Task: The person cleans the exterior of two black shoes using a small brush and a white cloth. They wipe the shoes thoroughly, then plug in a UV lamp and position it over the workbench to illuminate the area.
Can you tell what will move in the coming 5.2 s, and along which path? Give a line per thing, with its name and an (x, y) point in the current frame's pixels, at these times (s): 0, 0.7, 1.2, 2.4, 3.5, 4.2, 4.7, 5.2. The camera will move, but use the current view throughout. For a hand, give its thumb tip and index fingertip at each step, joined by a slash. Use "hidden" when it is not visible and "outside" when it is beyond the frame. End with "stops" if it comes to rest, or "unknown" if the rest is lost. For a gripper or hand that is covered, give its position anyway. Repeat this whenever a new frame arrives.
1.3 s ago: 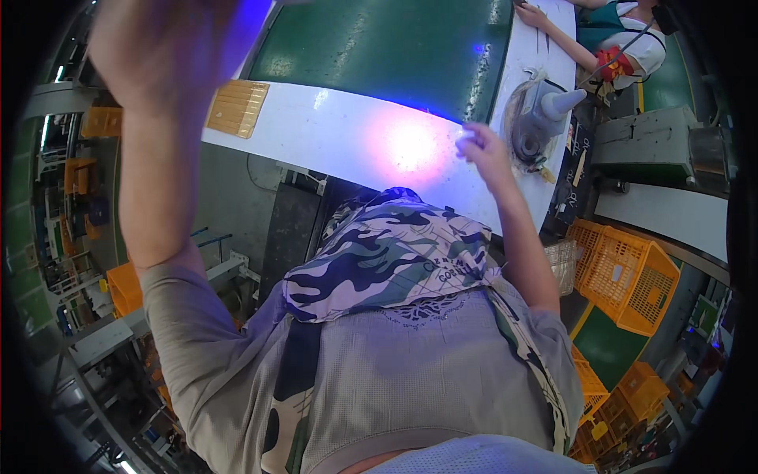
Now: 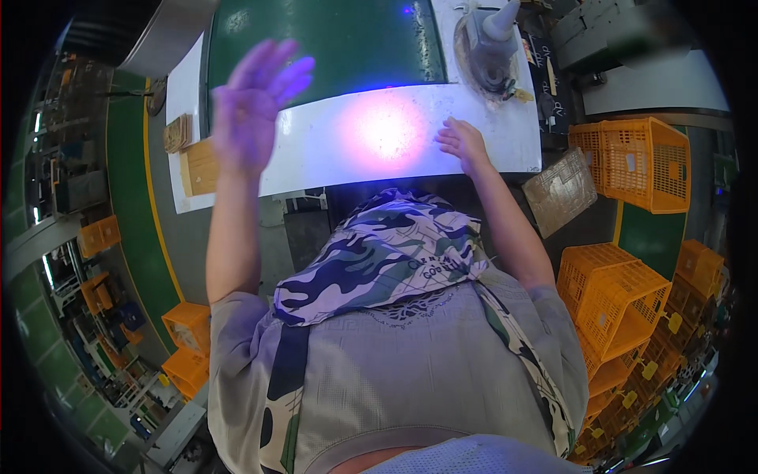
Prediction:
black and silver UV lamp: (148, 30) (148, 30) outside (111, 33) stops
small brush with pale yellow handle: (515, 94) (515, 94) (515, 94) (515, 94) (515, 94) (510, 94) (482, 86) (363, 91)
left hand: (213, 90)/(272, 45) (369, 172)/(371, 165) unknown
right hand: (451, 118)/(443, 125) (428, 146)/(419, 151) (437, 139)/(430, 141) (436, 110)/(434, 114) (477, 131)/(473, 133) (519, 93)/(519, 97) (494, 84)/(492, 86) (385, 81)/(390, 81)

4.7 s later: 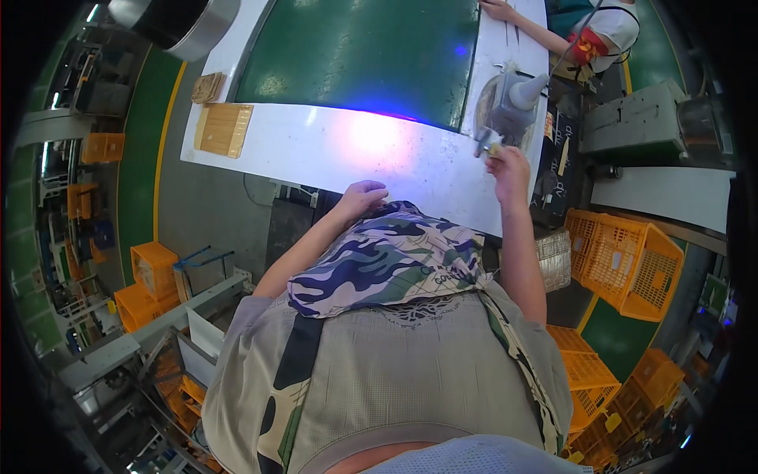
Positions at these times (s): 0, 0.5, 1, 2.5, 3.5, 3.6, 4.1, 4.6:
small brush with pale yellow handle: (487, 146) (369, 118) (367, 114) (515, 160) (523, 162) (523, 162) (523, 162) hidden
left hand: (385, 191)/(385, 189) (374, 205)/(375, 203) (370, 195)/(375, 194) (310, 229)/(308, 228) (343, 224)/(340, 222) (349, 222)/(346, 220) (347, 242)/(344, 240) (347, 237)/(344, 234)
right hand: (500, 148)/(497, 148) (393, 115)/(398, 116) (395, 110)/(395, 110) (525, 158)/(523, 163) (542, 123)/(551, 122) (532, 105)/(550, 96) (537, 81)/(544, 78) (519, 131)/(527, 122)

